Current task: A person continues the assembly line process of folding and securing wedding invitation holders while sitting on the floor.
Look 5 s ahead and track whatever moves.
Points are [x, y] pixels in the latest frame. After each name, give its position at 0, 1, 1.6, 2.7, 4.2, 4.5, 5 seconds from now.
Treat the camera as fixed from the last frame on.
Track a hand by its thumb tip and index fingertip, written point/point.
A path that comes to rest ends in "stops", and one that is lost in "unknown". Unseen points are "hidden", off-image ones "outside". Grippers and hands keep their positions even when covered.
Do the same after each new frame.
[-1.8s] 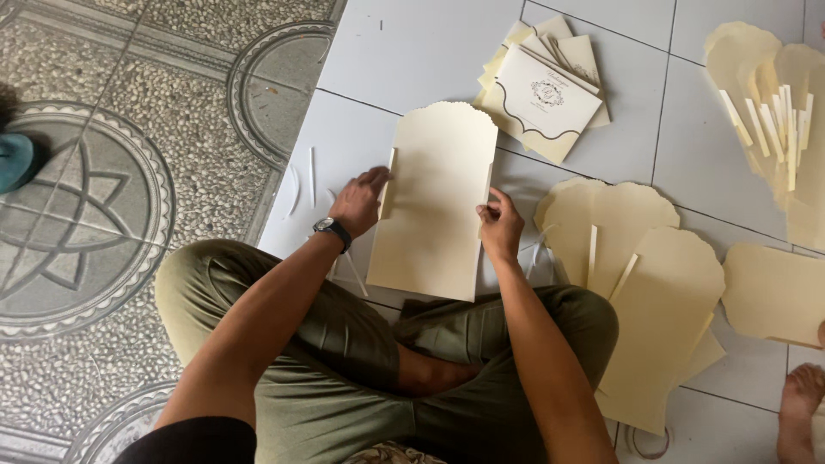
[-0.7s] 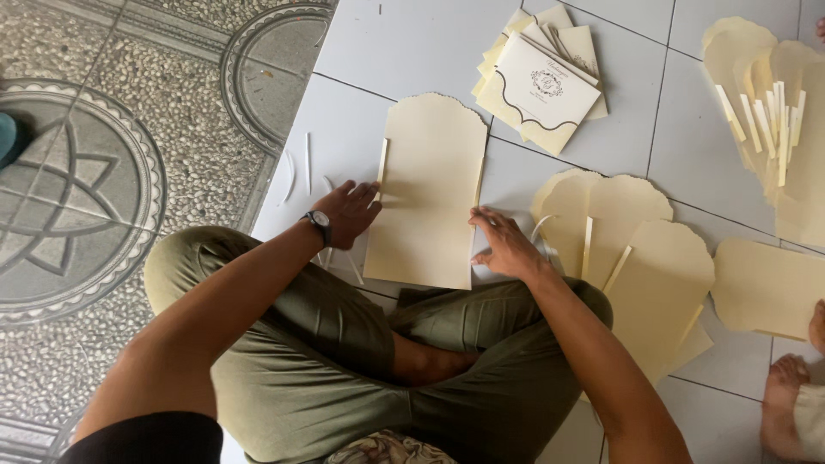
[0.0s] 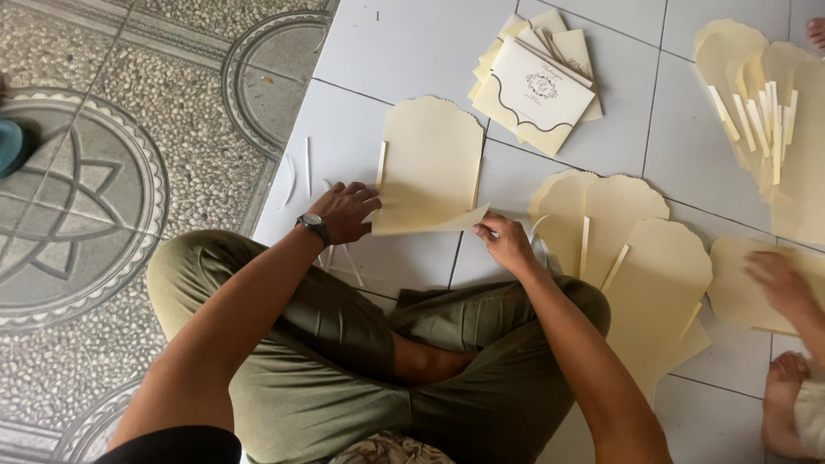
cream scalloped invitation holder: [431, 178] [432, 163] [430, 163] [430, 164] [415, 180] [415, 187] [424, 168]
left hand: [376, 229]/[378, 204] [386, 206]/[380, 163] [427, 212]/[421, 183] [408, 217]/[416, 181] [397, 238]/[394, 169] [419, 224]/[413, 203] [437, 232]/[445, 207]
right hand: [471, 226]/[469, 224] [463, 219]/[484, 185] [455, 222]/[464, 190] [449, 222]/[454, 189] [454, 231]/[465, 200] [408, 251]/[434, 212] [445, 225]/[449, 216]

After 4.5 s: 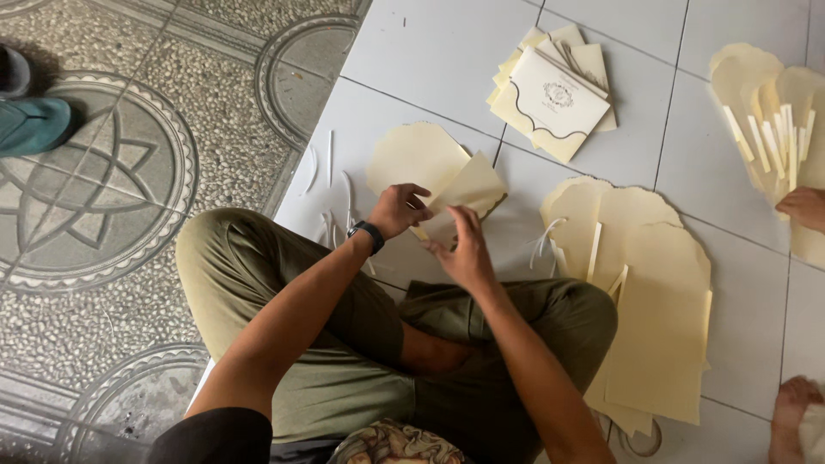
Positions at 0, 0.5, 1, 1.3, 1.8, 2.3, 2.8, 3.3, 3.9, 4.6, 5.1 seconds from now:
cream scalloped invitation holder: [432, 180] [441, 162] [450, 153] [450, 155] [452, 155] [451, 154] [452, 152] [450, 147] [453, 148] [452, 149] [441, 160]
left hand: [434, 217]/[429, 197] [451, 224]/[460, 200] [452, 223]/[458, 220] [455, 220]/[456, 219] [454, 219]/[459, 221] [454, 219]/[459, 219] [463, 215]/[465, 209] [462, 215]/[459, 217] [465, 218]/[458, 221] [464, 215]/[458, 219] [469, 210]/[478, 189]
right hand: [422, 241]/[449, 206] [459, 220]/[462, 212] [465, 213]/[472, 199] [466, 216]/[474, 199] [467, 213]/[476, 203] [468, 214]/[476, 205] [471, 211]/[482, 201] [472, 214]/[485, 196] [473, 216]/[481, 208] [475, 214]/[487, 210] [475, 212]/[476, 198]

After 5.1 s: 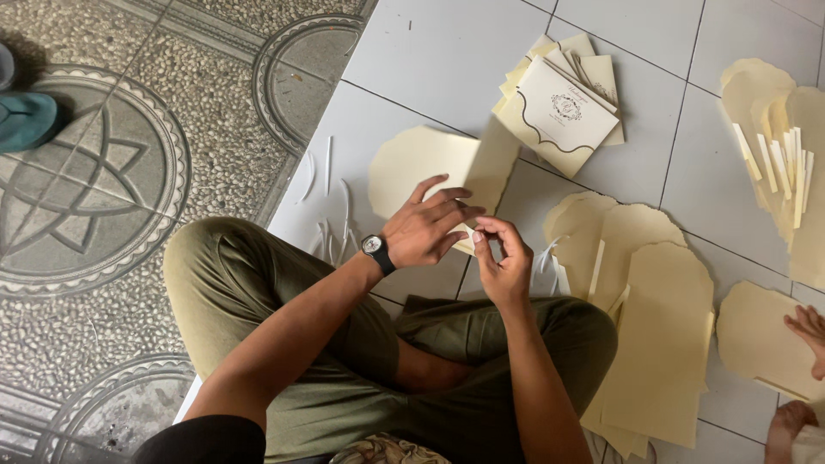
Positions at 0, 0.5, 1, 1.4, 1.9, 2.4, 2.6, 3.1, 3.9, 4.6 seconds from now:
cream scalloped invitation holder: [445, 178] [383, 223] [381, 224] [381, 224] [373, 223] [364, 220] [364, 218] [364, 221] stops
white tape backing strip: hidden [465, 223] [461, 227] [461, 233] [479, 228] [507, 235] [519, 238] stops
left hand: [472, 233]/[483, 211] [465, 222]/[464, 219] [462, 228]/[462, 227] [462, 230]/[464, 230] [450, 212]/[450, 210] [439, 199]/[437, 197] [440, 206]/[437, 206] [431, 231]/[425, 233] [419, 237]/[425, 228] [406, 249]/[406, 250]
right hand: [478, 233]/[480, 218] [477, 224]/[476, 219] [475, 227]/[472, 223] [477, 231]/[474, 227] [497, 235]/[501, 239] [513, 227]/[513, 216] [444, 226]/[456, 204] [442, 229]/[442, 218] [426, 244]/[429, 225] [412, 259]/[417, 226]

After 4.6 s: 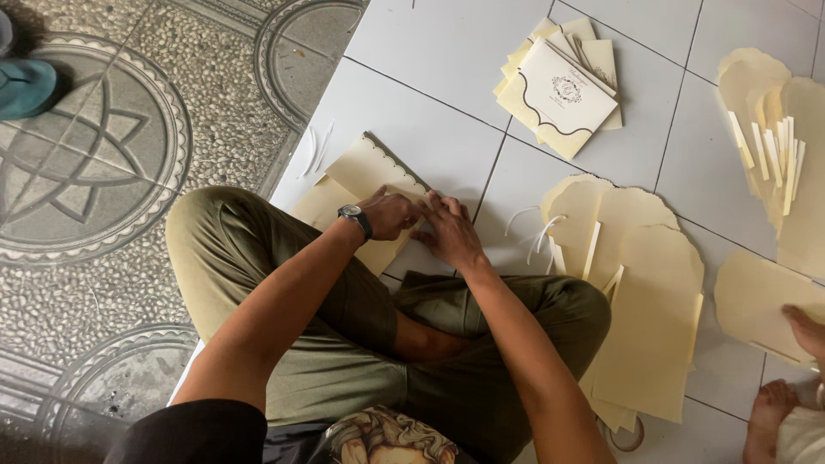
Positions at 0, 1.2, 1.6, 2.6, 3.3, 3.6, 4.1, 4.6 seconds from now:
cream scalloped invitation holder: [362, 201] [362, 201] [363, 200] [456, 173] [465, 170] [467, 170] [475, 173] [472, 163]
left hand: [407, 225]/[407, 227] [401, 226]/[416, 175] [402, 205]/[402, 157] [412, 149]/[398, 102] [433, 184]/[433, 181] [431, 188]/[427, 186] [436, 193]/[439, 187] [442, 195]/[446, 191]
right hand: [413, 235]/[418, 203] [407, 236]/[420, 198] [406, 232]/[424, 199] [399, 214]/[421, 176] [448, 195]/[440, 188] [444, 205]/[451, 194] [449, 197]/[448, 193] [451, 196]/[453, 194]

